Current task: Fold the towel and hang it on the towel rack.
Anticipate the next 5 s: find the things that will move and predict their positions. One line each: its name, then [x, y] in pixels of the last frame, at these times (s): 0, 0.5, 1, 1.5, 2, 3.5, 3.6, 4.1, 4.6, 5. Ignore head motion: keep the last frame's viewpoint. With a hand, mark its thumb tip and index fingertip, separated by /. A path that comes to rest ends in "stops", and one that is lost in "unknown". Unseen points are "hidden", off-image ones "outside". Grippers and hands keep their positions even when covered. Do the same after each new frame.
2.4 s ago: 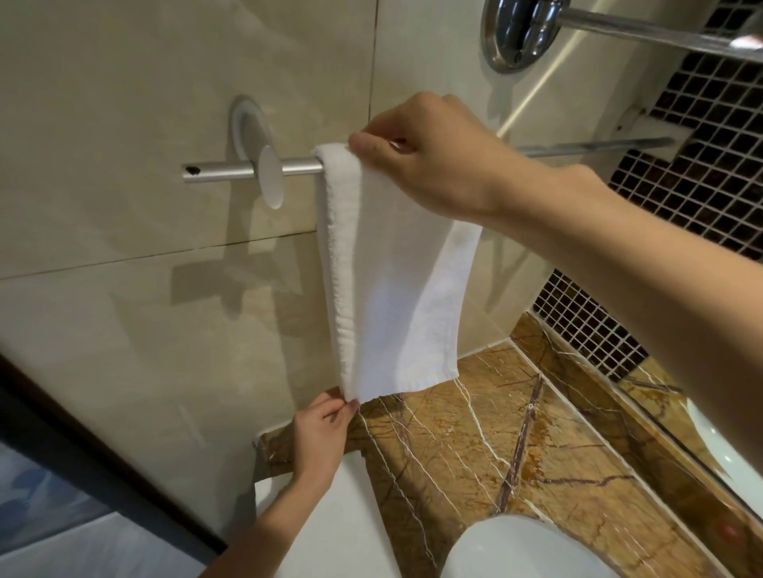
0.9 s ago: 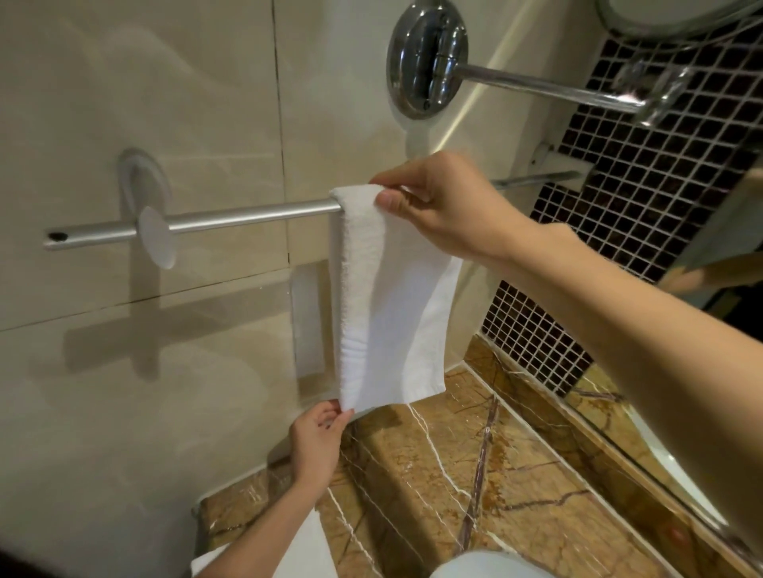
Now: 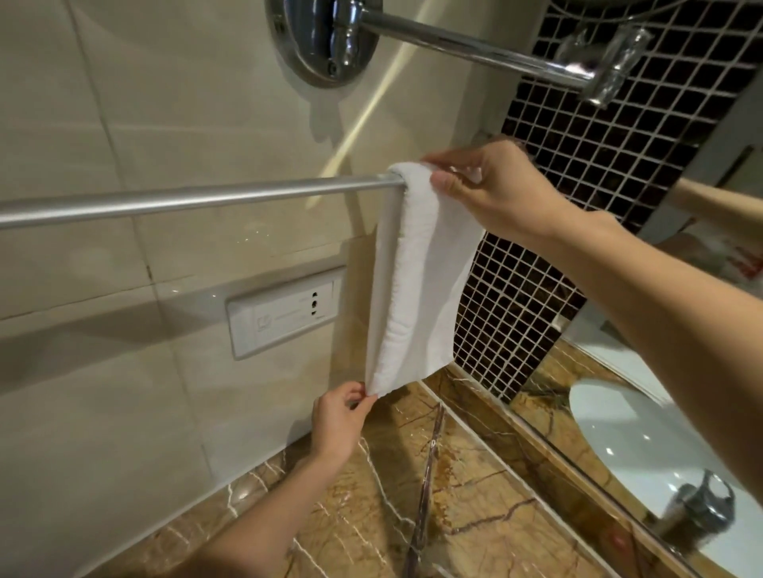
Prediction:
white hand towel: [420, 280] [449, 272] [439, 274] [437, 283] stops
left hand: [376, 395]/[370, 392] [406, 382]/[401, 378] [390, 381]/[379, 363] [322, 414]/[322, 393] outside/[176, 544] outside outside outside outside outside
right hand: [428, 172]/[418, 157] [464, 168]/[452, 156] [462, 178]/[454, 151] [412, 285]/[419, 233] outside/[323, 488] outside outside outside outside outside

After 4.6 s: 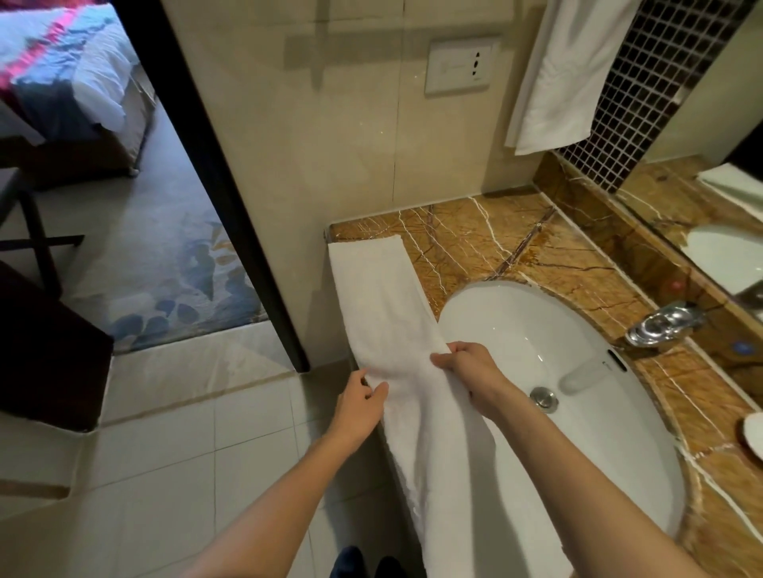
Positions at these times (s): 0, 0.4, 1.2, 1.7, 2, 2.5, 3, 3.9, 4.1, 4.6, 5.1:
white hand towel: [411, 381] [417, 375] [448, 343] [464, 334] [437, 286] [428, 187] [425, 43] outside outside outside outside
left hand: [385, 379]/[373, 369] [378, 367]/[379, 373] [409, 337]/[420, 322] [390, 296]/[399, 299] [377, 234]/[375, 227] [384, 53]/[365, 41] outside unknown
right hand: [431, 360]/[438, 359] [433, 351]/[424, 351] [458, 313]/[441, 311] [490, 277]/[479, 280] [483, 215]/[468, 224] [514, 67]/[500, 97] outside unknown

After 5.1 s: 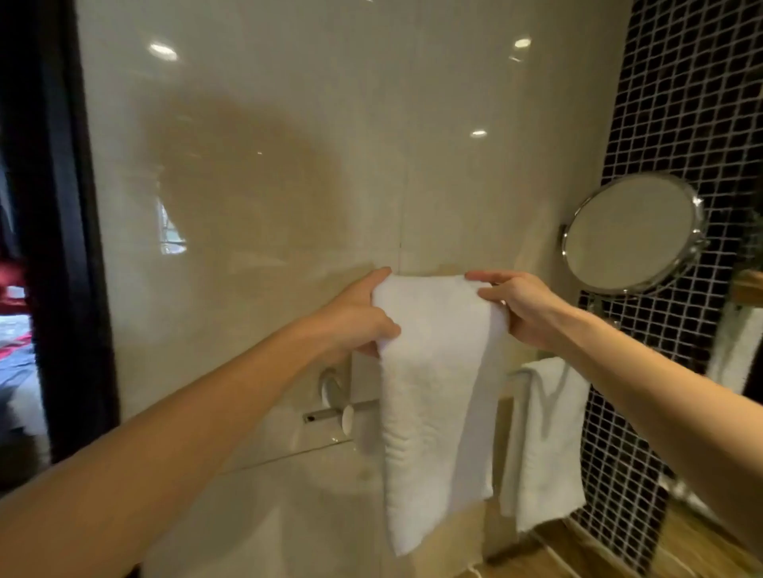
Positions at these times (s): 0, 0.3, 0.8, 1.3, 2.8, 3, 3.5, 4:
white hand towel: [439, 399] [428, 468] [427, 478] [420, 507] [412, 469] stops
left hand: [395, 333]/[387, 271] [379, 385]/[380, 341] [372, 411]/[385, 398] [393, 425]/[396, 402] outside outside outside outside
right hand: [477, 298]/[461, 278] [459, 351]/[444, 340] [465, 386]/[460, 380] [418, 389]/[416, 384] [410, 394]/[407, 384] [408, 390]/[402, 382] [408, 401]/[403, 385] [407, 406]/[398, 382]

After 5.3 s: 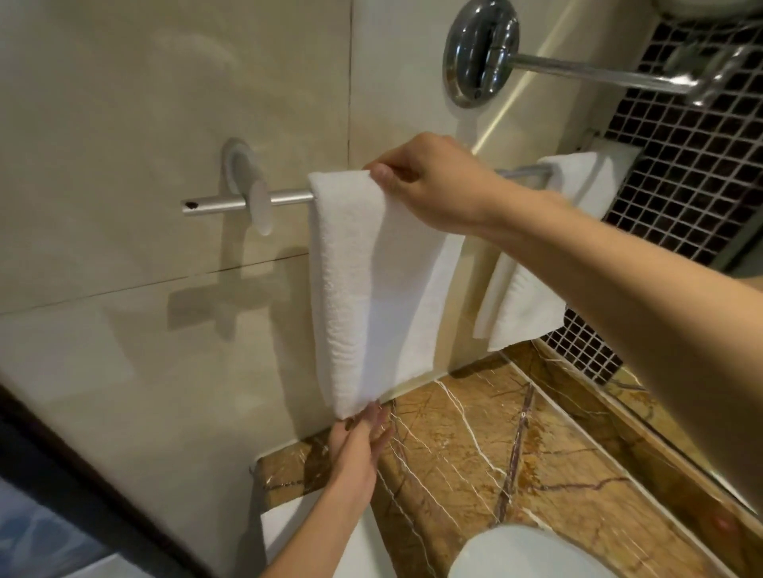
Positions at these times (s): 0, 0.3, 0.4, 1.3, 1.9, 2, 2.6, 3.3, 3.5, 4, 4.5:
white hand towel: [376, 292] [381, 295] [380, 296] [399, 295] [389, 294] [389, 290] [379, 290] [387, 294] [403, 294] stops
left hand: [375, 407]/[367, 400] [423, 384]/[423, 381] [433, 390]/[424, 379] [439, 417]/[424, 410] [354, 410]/[348, 403] [352, 411]/[352, 407] [348, 407]/[326, 407] [365, 403]/[353, 405] [367, 407]/[359, 401] [363, 423]/[346, 420] [367, 416]/[364, 407]
right hand: [372, 162]/[380, 182] [368, 160]/[399, 191] [370, 157]/[410, 186] [377, 162]/[421, 183] [376, 165]/[389, 177] [376, 165]/[388, 176] [377, 191]/[362, 167] [381, 192]/[366, 171] [402, 192]/[386, 166] [403, 184]/[393, 184] [402, 183]/[383, 179]

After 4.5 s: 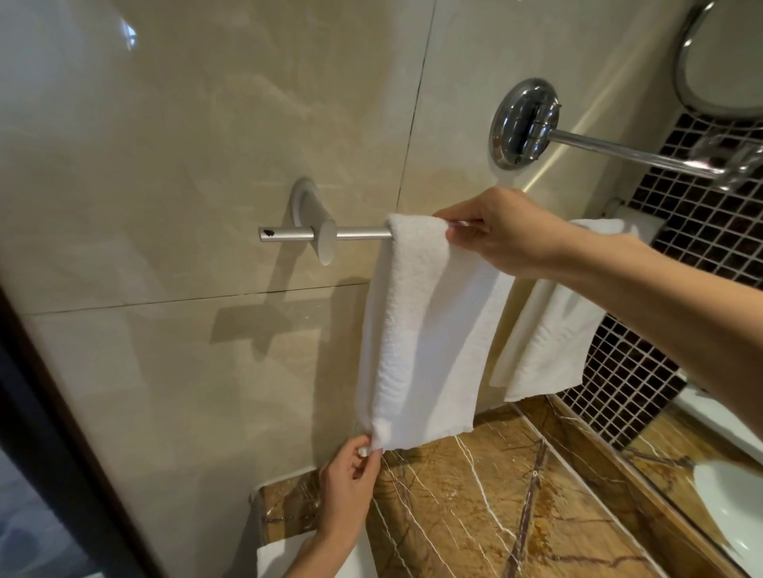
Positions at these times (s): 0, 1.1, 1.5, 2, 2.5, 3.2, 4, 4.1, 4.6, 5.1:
white hand towel: [429, 334] [428, 333] [426, 332] [429, 325] [429, 329] [443, 323] [487, 312] [486, 312] [483, 328] [483, 328]
left hand: [379, 452]/[378, 443] [366, 453]/[366, 456] [363, 452]/[360, 439] [370, 450]/[367, 457] [372, 458]/[371, 451] [389, 432]/[381, 432] [431, 414]/[426, 413] [430, 413]/[425, 412] [423, 422]/[402, 385] outside/[336, 528]
right hand: [444, 229]/[426, 224] [444, 231]/[436, 228] [444, 231]/[431, 228] [448, 224]/[435, 223] [447, 226]/[435, 227] [467, 231]/[460, 227] [525, 232]/[503, 217] [525, 231]/[505, 217] [526, 290]/[530, 252] outside/[430, 527]

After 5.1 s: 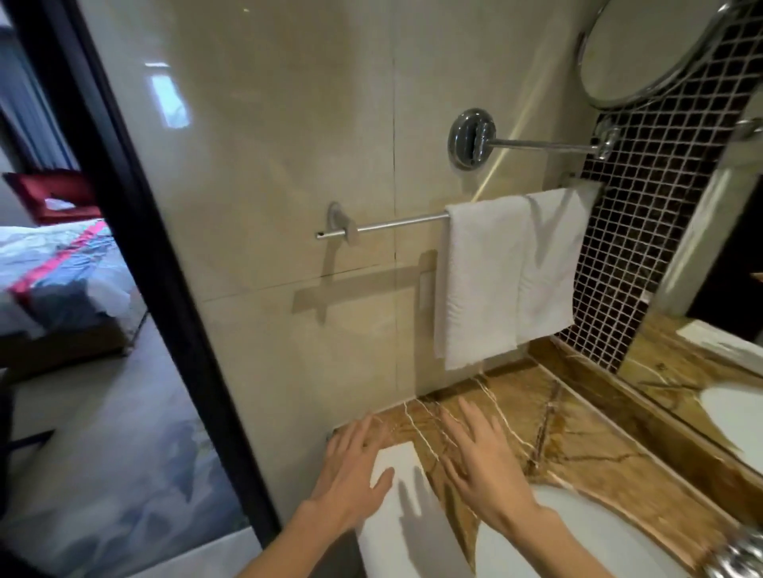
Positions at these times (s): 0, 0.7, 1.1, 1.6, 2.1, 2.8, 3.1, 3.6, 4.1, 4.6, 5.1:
white hand towel: [408, 518] [408, 518] [408, 518] [408, 518] [408, 518] outside outside outside [412, 423] [423, 276] [417, 178]
left hand: [393, 461]/[384, 416] outside outside outside outside outside outside outside/[389, 577] [394, 416]/[370, 350] [330, 192]/[331, 120] outside
right hand: [439, 450]/[440, 400] outside outside outside outside outside outside outside [519, 386]/[516, 385] [531, 169]/[516, 173] outside

